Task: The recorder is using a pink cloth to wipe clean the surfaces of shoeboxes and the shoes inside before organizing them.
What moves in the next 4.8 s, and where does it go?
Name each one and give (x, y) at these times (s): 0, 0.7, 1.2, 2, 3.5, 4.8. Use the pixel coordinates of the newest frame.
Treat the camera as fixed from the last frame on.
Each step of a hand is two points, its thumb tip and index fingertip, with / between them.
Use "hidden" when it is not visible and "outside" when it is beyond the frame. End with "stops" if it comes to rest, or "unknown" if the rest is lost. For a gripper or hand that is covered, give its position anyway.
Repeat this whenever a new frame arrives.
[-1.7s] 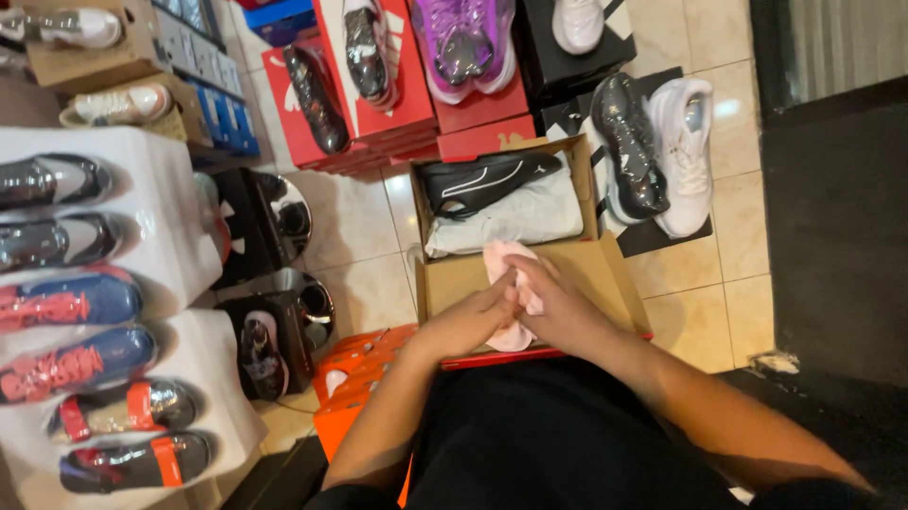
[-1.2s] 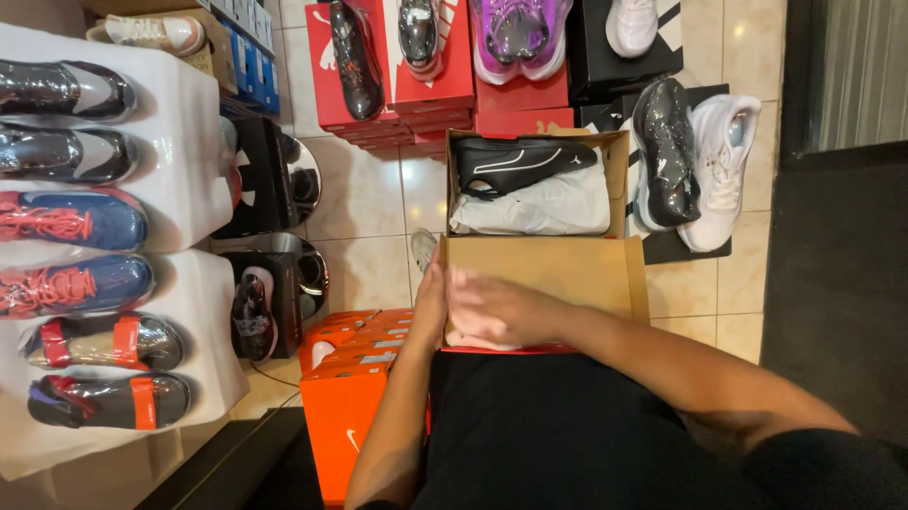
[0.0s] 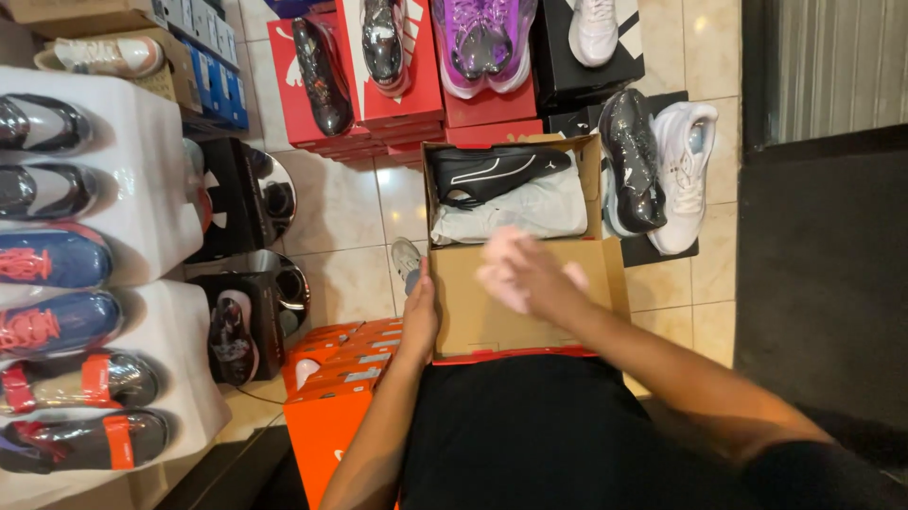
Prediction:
pink cloth: (514, 269) (561, 356) (580, 260) (639, 303) (475, 389) (526, 323)
red Puma shoebox with black shoes: (519, 244) (520, 233) (509, 199) (510, 293) (442, 423) (445, 409)
left hand: (427, 279)/(428, 256) (414, 252)/(429, 228) (443, 188)/(424, 176) (457, 355)/(434, 345) (438, 468)/(445, 465) (496, 333)/(494, 319)
right hand: (503, 286)/(498, 275) (575, 330)/(566, 326) (570, 224)/(584, 213) (594, 280)/(579, 250) (450, 385)/(439, 368) (536, 338)/(520, 287)

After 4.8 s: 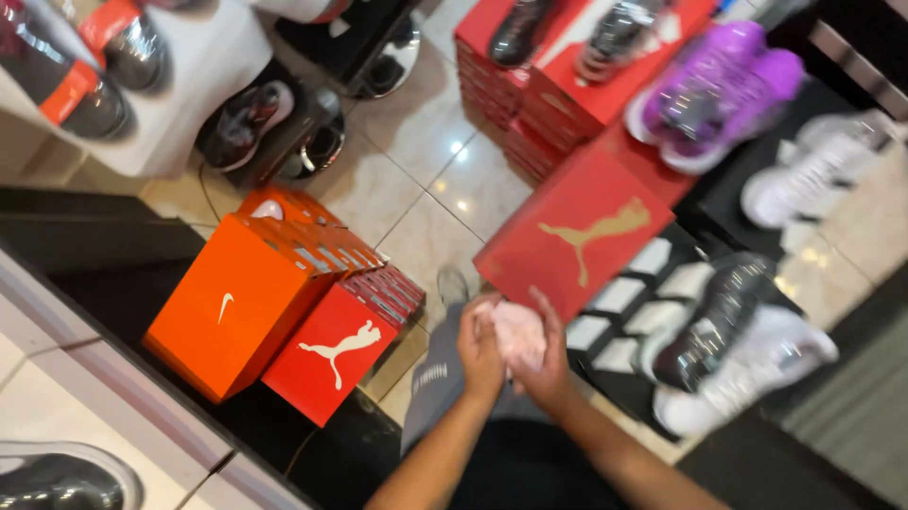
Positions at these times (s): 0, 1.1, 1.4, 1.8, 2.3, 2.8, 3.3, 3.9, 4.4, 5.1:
pink cloth: (518, 334) (580, 229) (554, 170) (551, 66) (538, 73) (520, 79) (539, 70) (522, 44) (467, 165) (285, 329)
red Nike shoebox: (621, 50) (621, 50) (621, 50) (621, 50) (592, 46) (570, 44) (581, 33) outside (594, 110) (391, 299)
black and white Nike sneaker: (621, 34) (621, 34) (621, 34) (621, 34) (594, 24) (574, 25) (586, 14) outside (590, 82) (379, 286)
left hand: (484, 317)/(492, 303) (570, 68)/(569, 59) (569, 35)/(561, 23) (577, 6)/outside outside outside outside outside outside (422, 238)/(446, 254)
right hand: (514, 356)/(543, 301) (579, 235)/(606, 214) (567, 174)/(583, 166) (603, 68)/(579, 78) (577, 77)/(559, 84) (554, 81)/(544, 91) (574, 60)/(556, 72) (567, 33)/(559, 70) (535, 187)/(494, 177) (326, 354)/(326, 358)

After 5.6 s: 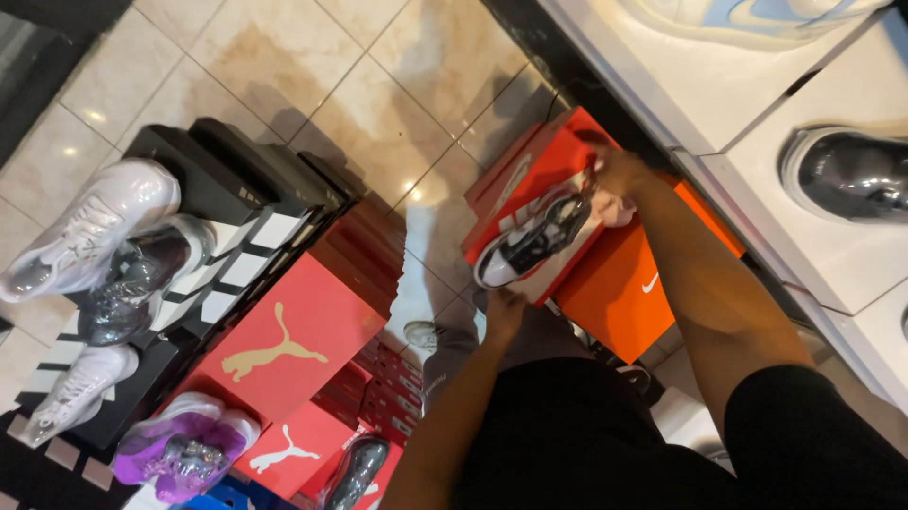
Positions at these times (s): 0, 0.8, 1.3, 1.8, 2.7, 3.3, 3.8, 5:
pink cloth: (611, 207) (618, 187) (624, 243) (612, 258) outside outside outside outside
red Nike shoebox: (546, 213) (551, 200) (564, 199) (561, 191) stops
black and white Nike sneaker: (536, 238) (549, 213) (565, 218) (574, 213) (269, 307) (137, 478) (187, 425) outside
left hand: (524, 296)/(506, 285) (483, 228)/(466, 226) (500, 235)/(476, 232) (525, 234)/(497, 209) (363, 411)/(274, 364) outside (220, 509)/(187, 450) outside
right hand: (578, 188)/(580, 164) (613, 164)/(606, 138) (611, 208)/(630, 171) (589, 199)/(631, 164) outside outside outside outside

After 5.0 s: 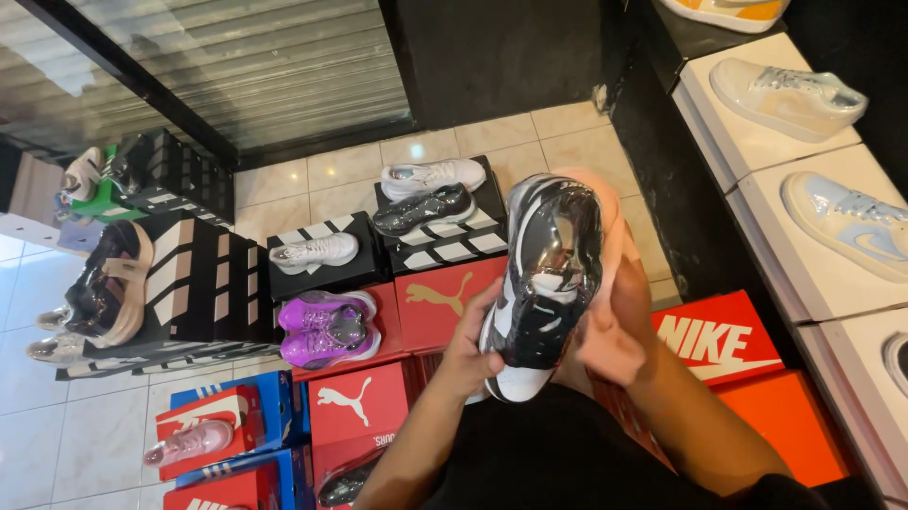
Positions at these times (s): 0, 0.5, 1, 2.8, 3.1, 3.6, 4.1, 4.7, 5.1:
pink cloth: (604, 269) (590, 288) (578, 252) (642, 302) (550, 305) (619, 269) (666, 386) (661, 402) (641, 397)
black and white Nike sneaker: (543, 286) (514, 302) (509, 292) (602, 247) (576, 245) (548, 336) (630, 351) (672, 363) (683, 358)
left hand: (507, 360)/(496, 274) (487, 336)/(497, 304) (461, 310)/(503, 297) (584, 297)/(561, 228) (553, 316)/(528, 249) (550, 330)/(560, 288) (612, 345)/(622, 320) (668, 346)/(666, 345) (672, 371)/(655, 339)
right hand: (600, 221)/(540, 217) (612, 249)/(624, 242) (572, 244)/(589, 212) (634, 343)/(662, 296) (553, 332)/(544, 317) (647, 230)/(643, 207) (668, 364)/(658, 351) (664, 370)/(684, 371) (656, 379)/(681, 375)

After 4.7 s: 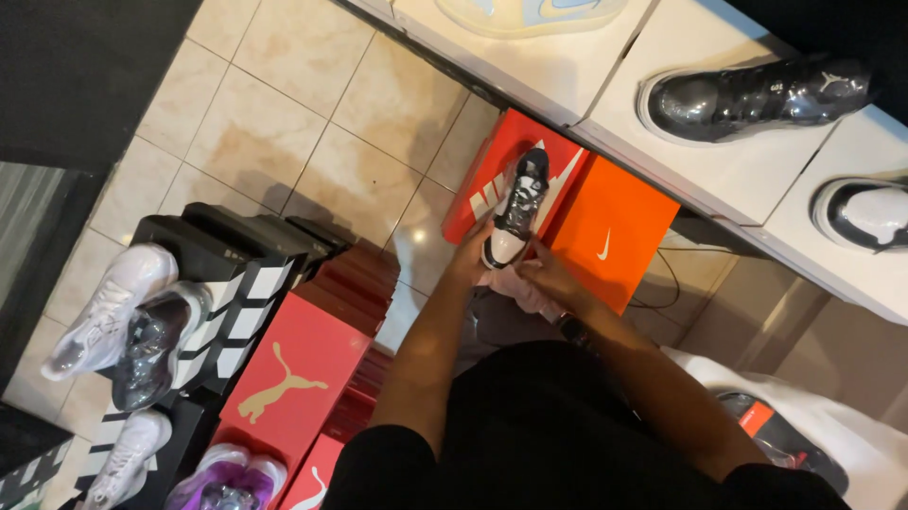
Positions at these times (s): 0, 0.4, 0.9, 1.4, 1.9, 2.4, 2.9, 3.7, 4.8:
pink cloth: (522, 289) (509, 285) (518, 279) (463, 305) (356, 444) (388, 420) (382, 440) (350, 390) (295, 425)
black and white Nike sneaker: (516, 208) (522, 189) (525, 186) (546, 194) stops
red Puma shoebox with white logo: (315, 482) (315, 482) (315, 482) (315, 482) (315, 482) (334, 475) (355, 477) (309, 440) (310, 393)
left hand: (496, 217)/(497, 207) (518, 226)/(487, 206) (509, 222)/(486, 197) (477, 310)/(450, 280) (348, 462)/(352, 437) outside outside outside (267, 446)/(259, 443)
right hand: (502, 265)/(522, 234) (507, 261)/(525, 229) (506, 258)/(521, 230) (459, 286)/(451, 265) (349, 462)/(321, 441) (373, 417)/(385, 408) (370, 438)/(375, 422) (325, 397)/(341, 370) (294, 447)/(280, 448)

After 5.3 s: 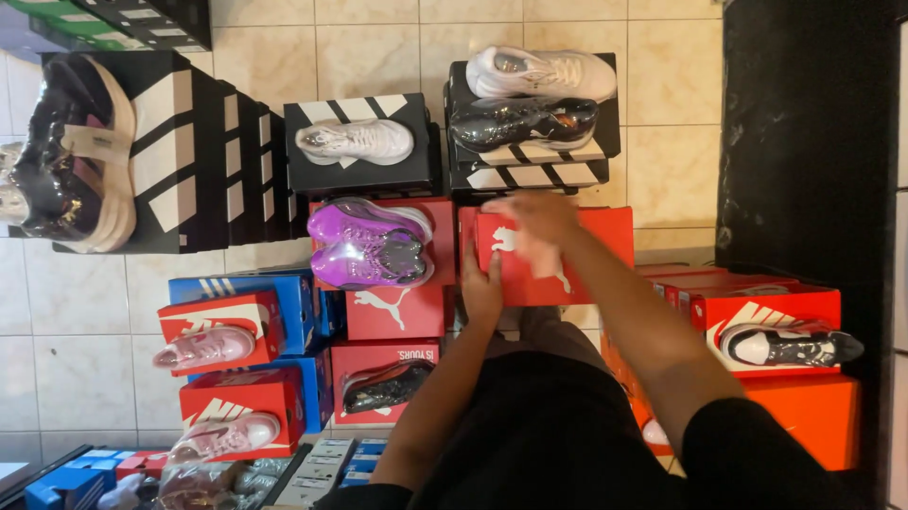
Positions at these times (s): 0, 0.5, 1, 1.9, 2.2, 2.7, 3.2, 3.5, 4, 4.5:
pink cloth: (536, 246) (524, 234) (560, 263) (610, 240) (619, 306) (530, 313) (521, 339) (460, 285) (472, 233) (473, 305)
left hand: (498, 251)/(471, 238) (489, 254)/(476, 241) (492, 250)/(477, 235) (490, 246)/(472, 231) (487, 248)/(470, 231) (494, 252)/(476, 235) (537, 342)/(552, 305) (459, 274)/(455, 259) (473, 215)/(472, 212) (466, 292)/(470, 279)
right hand: (512, 214)/(508, 203) (516, 265)/(496, 235) (546, 301)/(528, 286) (611, 208)/(629, 192) (622, 270)/(641, 259) (529, 292)/(522, 293) (541, 317)/(517, 320) (582, 278)/(628, 242) (576, 285)/(644, 236) (572, 286)/(641, 238)

